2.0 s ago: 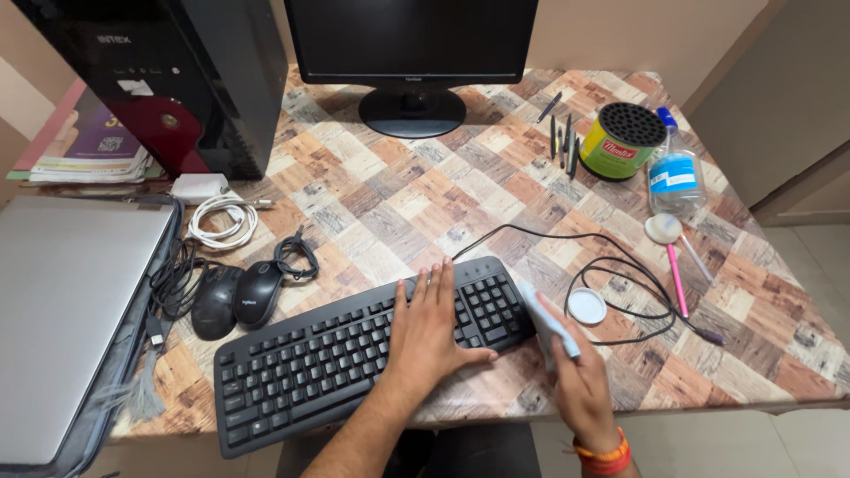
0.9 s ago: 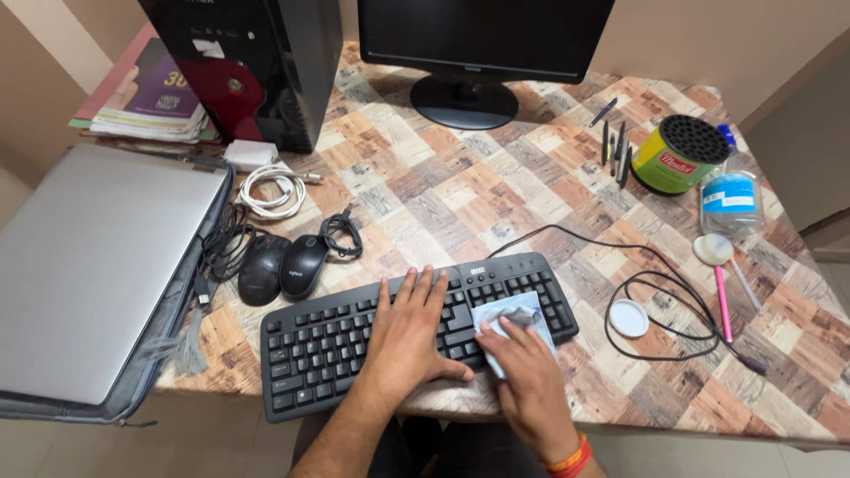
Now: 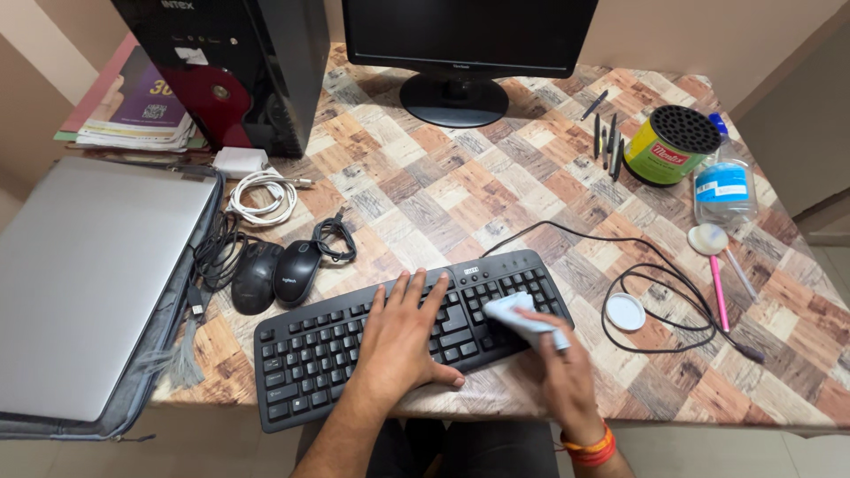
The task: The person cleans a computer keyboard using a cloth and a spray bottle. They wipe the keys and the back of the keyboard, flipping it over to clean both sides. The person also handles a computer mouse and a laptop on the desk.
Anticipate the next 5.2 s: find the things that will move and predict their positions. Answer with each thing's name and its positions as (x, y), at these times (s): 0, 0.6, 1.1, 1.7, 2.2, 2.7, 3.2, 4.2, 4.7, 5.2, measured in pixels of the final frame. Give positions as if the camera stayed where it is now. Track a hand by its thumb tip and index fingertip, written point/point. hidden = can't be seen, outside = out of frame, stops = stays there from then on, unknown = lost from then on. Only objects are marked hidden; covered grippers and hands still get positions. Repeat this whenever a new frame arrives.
black computer keyboard: (414, 336) (413, 334) (414, 333) (413, 331) (412, 330) (406, 334) (405, 332) (422, 318) (421, 315) (424, 309)
light blue cleaning cloth: (523, 319) (500, 318) (484, 292) (482, 303) (491, 319) (536, 310) (512, 280) (545, 320) (529, 311) (545, 313)
left hand: (460, 391)/(440, 273) (459, 386)/(439, 272) (453, 385)/(441, 279) (458, 383)/(440, 279) (457, 378)/(439, 273) (453, 386)/(445, 277) (453, 383)/(459, 288) (482, 346)/(464, 261) (479, 352)/(459, 260) (429, 383)/(404, 265)
right hand: (544, 332)/(523, 313) (510, 338)/(491, 319) (490, 333)/(461, 288) (475, 345)/(464, 294) (493, 366)/(472, 310) (550, 314)/(532, 290) (520, 323)/(497, 276) (548, 363)/(532, 309) (539, 348)/(516, 310) (556, 335)/(539, 294)

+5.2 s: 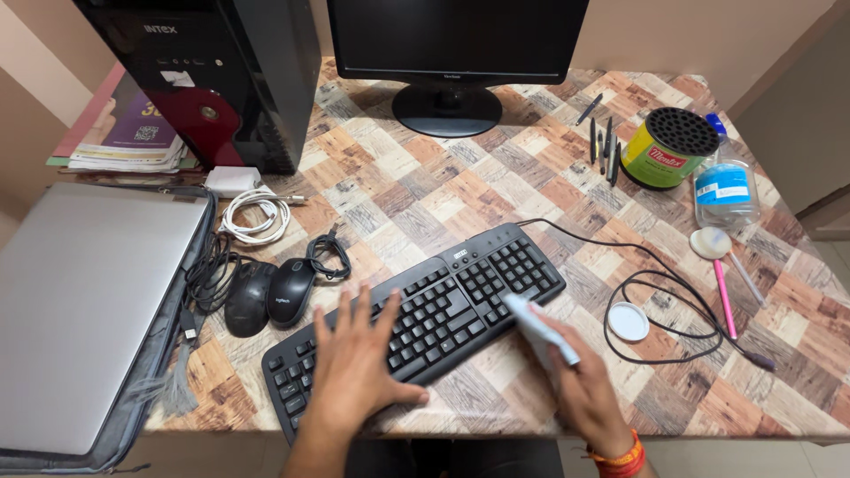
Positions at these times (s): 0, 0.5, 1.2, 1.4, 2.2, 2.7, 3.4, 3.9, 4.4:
black computer keyboard: (417, 329) (427, 315) (446, 307) (451, 305) (458, 293) (456, 288) (455, 279) stops
light blue cleaning cloth: (541, 329) (500, 341) (511, 309) (497, 341) (483, 358) (478, 347) (494, 317) (483, 362) (530, 312)
left hand: (425, 406)/(396, 285) (432, 392)/(392, 284) (427, 404)/(404, 287) (414, 412)/(393, 297) (448, 383)/(406, 292) (408, 446)/(427, 337) (447, 424)/(429, 334) (447, 427)/(429, 332) (432, 426)/(414, 327)
right hand: (552, 352)/(533, 311) (487, 391)/(467, 338) (508, 353)/(490, 306) (496, 385)/(473, 335) (496, 402)/(461, 354) (489, 389)/(460, 343) (507, 346)/(484, 310) (481, 412)/(458, 365) (553, 320)/(539, 286)

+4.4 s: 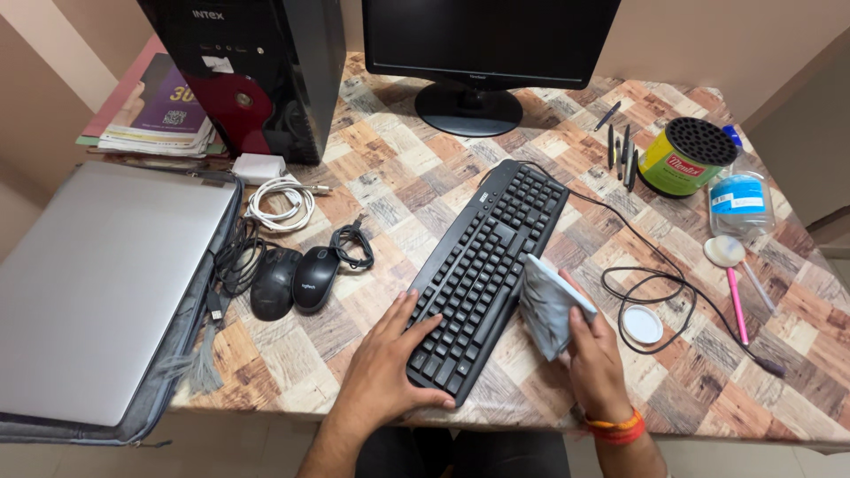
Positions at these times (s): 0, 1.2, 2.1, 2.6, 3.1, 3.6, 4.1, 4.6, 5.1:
black computer keyboard: (482, 270) (489, 261) (496, 259) (498, 257) stops
light blue cleaning cloth: (551, 305) (567, 304) (555, 349) (524, 387) (548, 358) (546, 369) (534, 355) (522, 332) (526, 342)
left hand: (454, 410)/(438, 314) (487, 400)/(444, 295) (479, 397)/(451, 294) (480, 391)/(448, 295) (492, 383)/(468, 299) (491, 385)/(460, 299) (492, 384)/(461, 300) (488, 386)/(436, 289) (488, 383)/(454, 299)
right hand: (575, 314)/(561, 281) (559, 314)/(565, 291) (555, 373)/(550, 329) (536, 438)/(506, 389) (543, 401)/(521, 361) (556, 424)/(519, 382) (529, 408)/(498, 361) (536, 363)/(506, 321) (558, 376)/(519, 353)

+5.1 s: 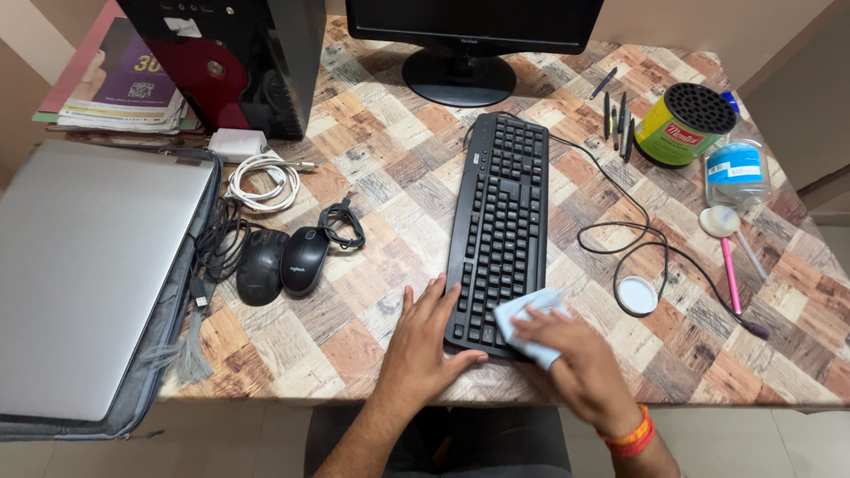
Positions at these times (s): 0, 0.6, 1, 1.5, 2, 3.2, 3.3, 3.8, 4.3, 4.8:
black computer keyboard: (501, 231) (497, 231) (496, 223) (485, 223) (480, 242) (496, 271) stops
light blue cleaning cloth: (531, 325) (564, 320) (566, 309) (575, 304) (598, 338) stops
left hand: (487, 362)/(450, 278) (488, 360)/(455, 278) (486, 354)/(432, 261) (487, 358)/(425, 250) (425, 383)/(399, 254) (442, 337)/(418, 267) (442, 329)/(415, 264) (454, 332)/(427, 265) (458, 335)/(428, 264) (456, 331)/(418, 256)
right hand: (558, 354)/(519, 332) (574, 347)/(546, 324) (557, 339)/(539, 300) (569, 333)/(544, 307) (484, 332)/(482, 272) (476, 319)/(521, 259) (468, 333)/(491, 265) (469, 325)/(482, 274) (472, 315)/(504, 256) (469, 320)/(489, 283)

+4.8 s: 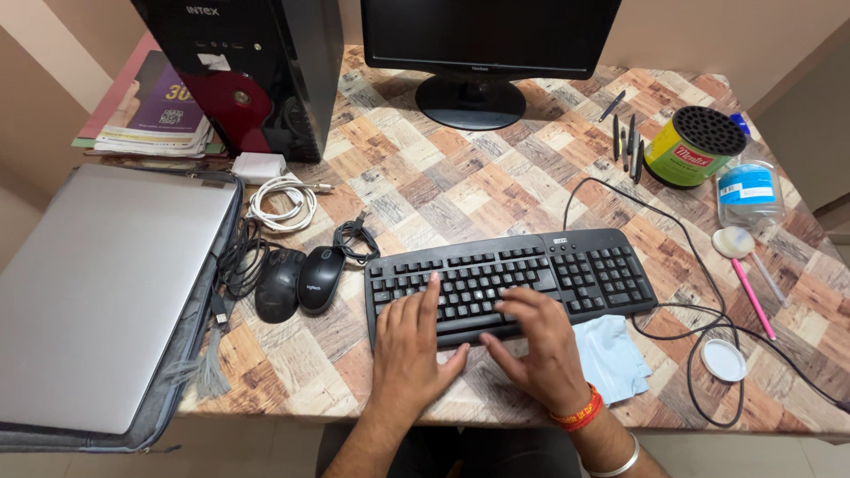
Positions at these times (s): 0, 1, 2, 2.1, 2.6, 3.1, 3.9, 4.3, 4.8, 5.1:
black computer keyboard: (509, 287) (509, 287) (509, 287) (509, 287) (515, 285) (512, 270) (508, 253) (511, 264) stops
light blue cleaning cloth: (608, 357) (608, 357) (608, 357) (608, 357) (608, 357) (608, 357) (615, 358) (601, 341) (518, 306) (521, 270)
left hand: (468, 348)/(431, 273) (456, 333)/(450, 303) (459, 337)/(447, 291) (460, 337)/(448, 292) (456, 353)/(425, 282) (449, 323)/(431, 292) (424, 242)/(406, 261) (468, 322)/(421, 264) (481, 364)/(440, 287) (479, 360)/(432, 278)
right hand: (481, 336)/(501, 300) (482, 336)/(516, 274) (519, 336)/(537, 294) (544, 347)/(566, 318) (573, 337)/(587, 305) (636, 297)/(640, 253) (555, 354)/(584, 313) (581, 350)/(574, 333) (499, 344)/(488, 329) (542, 325)/(502, 285)

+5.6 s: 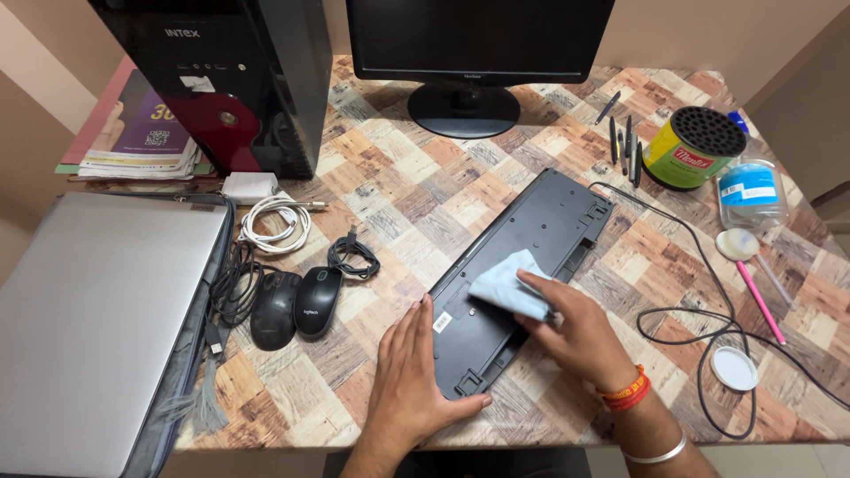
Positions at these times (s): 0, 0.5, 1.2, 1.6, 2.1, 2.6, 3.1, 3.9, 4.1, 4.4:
black computer keyboard: (513, 276) (526, 282) (528, 283) (530, 274) (527, 270) (523, 268) (520, 274) (511, 283) (521, 283) (523, 287)
light blue cleaning cloth: (513, 287) (477, 297) (487, 323) (499, 318) (468, 337) (530, 289) (533, 305) (573, 277) (546, 288) (517, 305)
left hand: (487, 404)/(422, 293) (487, 420)/(438, 304) (490, 416)/(487, 402) (474, 397)/(472, 386) (488, 407)/(418, 305) (498, 405)/(430, 298) (472, 389)/(422, 301) (488, 383)/(428, 297) (495, 393)/(440, 308) (484, 388)/(440, 315)
right hand: (524, 318)/(522, 277) (491, 323)/(487, 296) (524, 359)/(471, 337) (518, 352)/(473, 329) (483, 368)/(429, 339) (546, 321)/(500, 297) (536, 343)/(494, 314) (576, 287)/(558, 254) (527, 321)/(497, 286) (521, 340)/(483, 307)

